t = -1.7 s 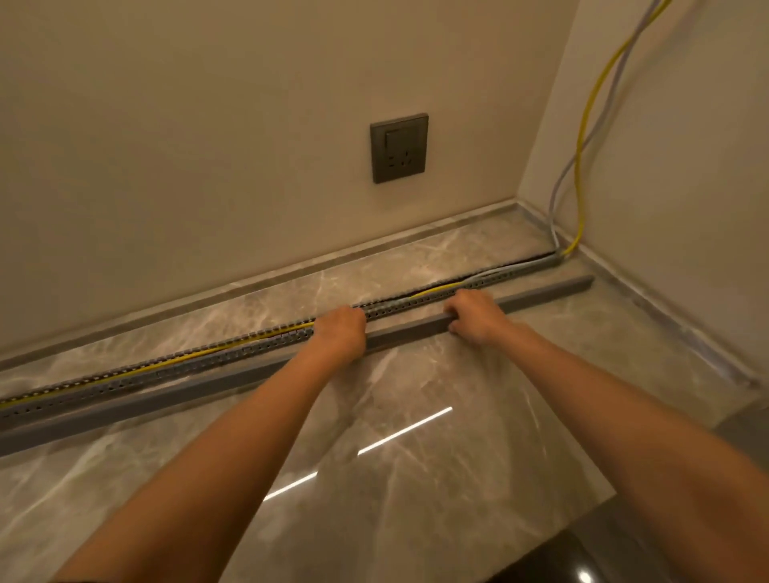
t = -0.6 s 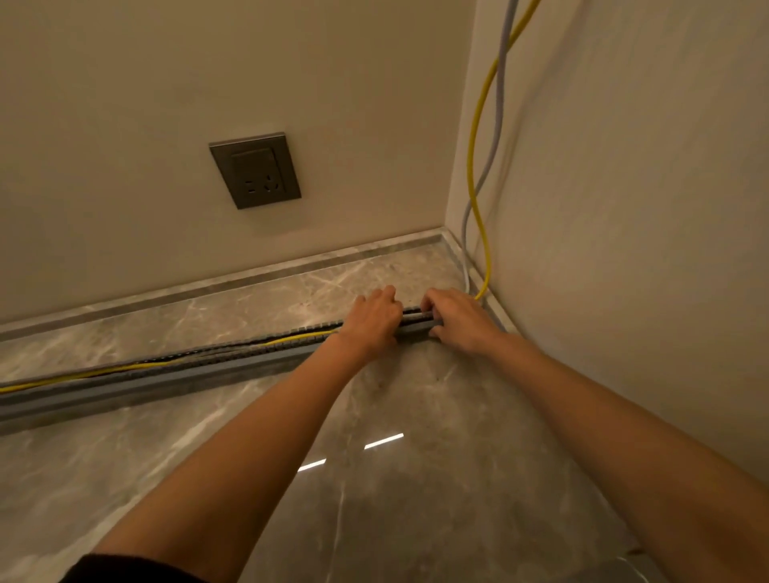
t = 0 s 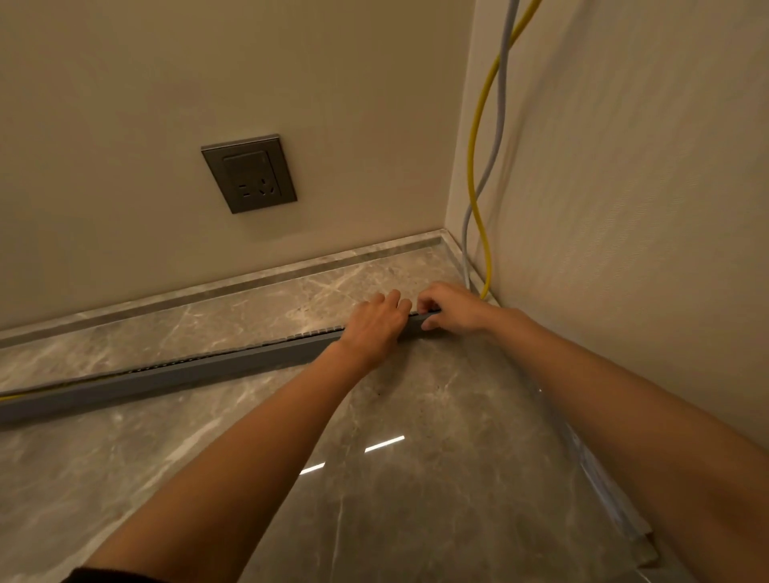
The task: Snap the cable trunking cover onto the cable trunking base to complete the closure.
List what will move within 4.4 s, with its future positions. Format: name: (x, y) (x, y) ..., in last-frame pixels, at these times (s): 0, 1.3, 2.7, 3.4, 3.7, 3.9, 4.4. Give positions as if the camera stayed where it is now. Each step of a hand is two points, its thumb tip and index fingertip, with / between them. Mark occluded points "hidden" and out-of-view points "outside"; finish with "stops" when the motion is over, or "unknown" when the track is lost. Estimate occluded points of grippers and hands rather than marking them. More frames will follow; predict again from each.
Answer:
grey trunking cover strip: (216, 368) (232, 371) (245, 364) (247, 358) (247, 362) stops
grey slotted trunking base: (216, 356) (232, 357) (245, 349) (247, 347) stops
left hand: (396, 324)/(403, 304) (407, 329)/(399, 311) (409, 333)/(404, 316) (419, 311)/(415, 305) (415, 319)/(412, 306) stops
right hand: (421, 325)/(421, 316) (436, 330)/(432, 316) (431, 329)/(431, 307) (435, 322)/(436, 309) (437, 329)/(437, 316) (436, 326)/(434, 312) (436, 327)/(433, 309)

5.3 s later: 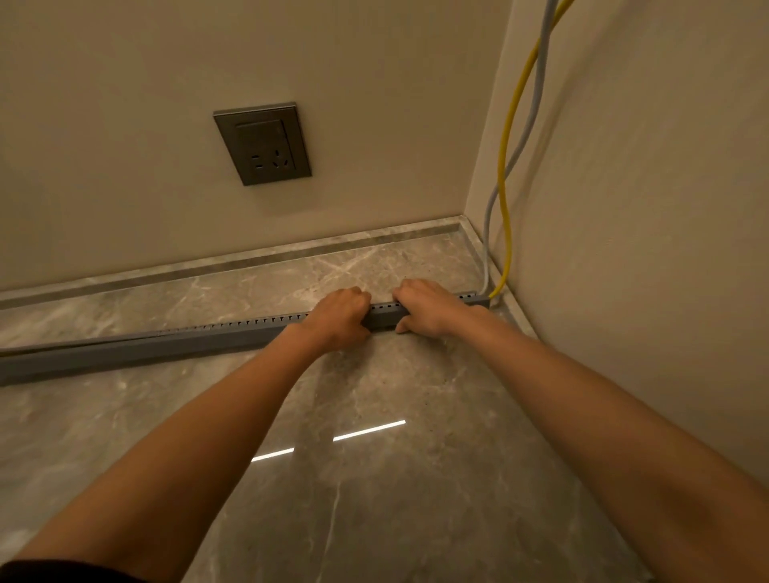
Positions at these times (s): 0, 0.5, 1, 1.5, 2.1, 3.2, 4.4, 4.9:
grey trunking cover strip: (228, 341) (210, 342) (213, 343) (182, 347) (160, 344) (133, 356) (151, 354) (139, 352)
grey slotted trunking base: (228, 327) (210, 327) (212, 328) (180, 333) (159, 335) (134, 341) (150, 340) (139, 338)
left hand: (367, 325)/(364, 309) (344, 329)/(338, 313) (340, 325)/(335, 309) (290, 335)/(286, 321) (214, 350)/(217, 326) (207, 344)/(209, 332) (130, 361)/(129, 341) (125, 357)/(133, 338)
right hand: (393, 325)/(398, 305) (386, 329)/(391, 308) (356, 329)/(370, 316) (328, 330)/(337, 309) (246, 346)/(268, 327) (229, 351)/(246, 335) (159, 354)/(176, 330) (146, 357)/(169, 335)

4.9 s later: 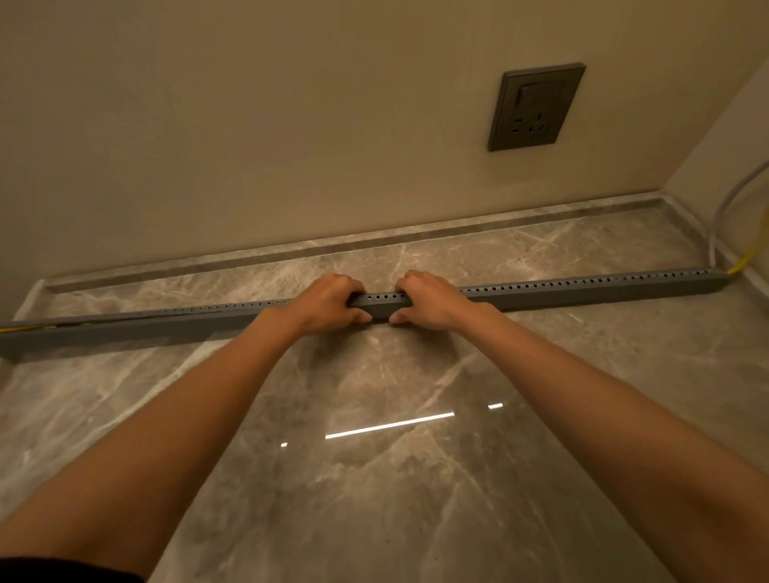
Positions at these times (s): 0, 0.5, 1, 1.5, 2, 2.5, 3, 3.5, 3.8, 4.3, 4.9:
grey trunking cover strip: (375, 311) (373, 311) (346, 313) (340, 313) (337, 315) (337, 319) (329, 318) (324, 320) (304, 320) (278, 321) (247, 325)
grey slotted trunking base: (375, 298) (374, 299) (346, 302) (341, 302) (341, 303) (343, 305) (329, 305) (323, 307) (303, 307) (278, 309) (247, 313)
left hand: (369, 315)/(363, 299) (365, 311)/(359, 302) (311, 321)/(307, 303) (321, 314)/(314, 303) (251, 327)/(249, 307) (256, 327)/(253, 314) (230, 320)/(227, 315) (194, 331)/(191, 315) (166, 329)/(164, 316) (166, 329)/(165, 315) (109, 332)/(103, 327)
right hand: (386, 316)/(396, 297) (381, 315)/(392, 298) (343, 320)/(356, 305) (336, 318)/(348, 303) (274, 325)/(287, 308) (281, 329)/(291, 309) (258, 329)/(270, 317) (218, 333)/(238, 319) (180, 335)/(197, 321) (181, 337)/(196, 324) (132, 339)/(147, 330)

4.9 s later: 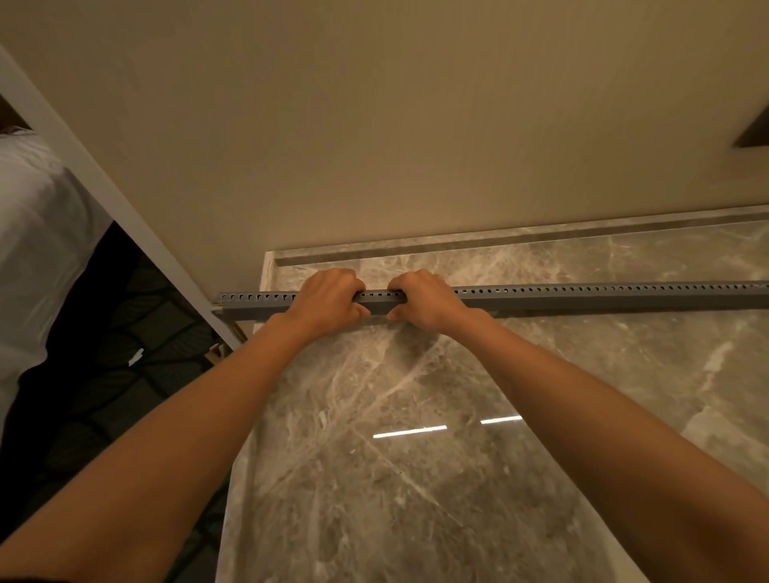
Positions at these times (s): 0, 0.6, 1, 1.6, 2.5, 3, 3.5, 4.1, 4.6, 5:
grey trunking cover strip: (517, 303) (497, 302) (482, 303) (460, 301) (446, 301) (504, 300) (575, 299) (640, 282) (630, 279) (640, 255)
grey slotted trunking base: (517, 291) (497, 290) (482, 290) (459, 290) (445, 289) (504, 289) (577, 287) (639, 294) (629, 289) (641, 265)
left hand: (367, 305)/(353, 299) (314, 314)/(309, 295) (311, 305)/(306, 297) (264, 311)/(260, 293) (248, 315)/(248, 297) (342, 298)/(348, 290) (554, 296)/(560, 275) (632, 290)/(625, 273) (676, 277)/(664, 263) (659, 254)/(646, 249)
right hand: (386, 312)/(394, 305) (350, 312)/(358, 301) (338, 307)/(341, 298) (293, 308)/(310, 296) (296, 308)/(310, 293) (407, 306)/(405, 285) (600, 305)/(602, 276) (729, 290)/(731, 272) (747, 280)/(736, 265) outside/(763, 234)

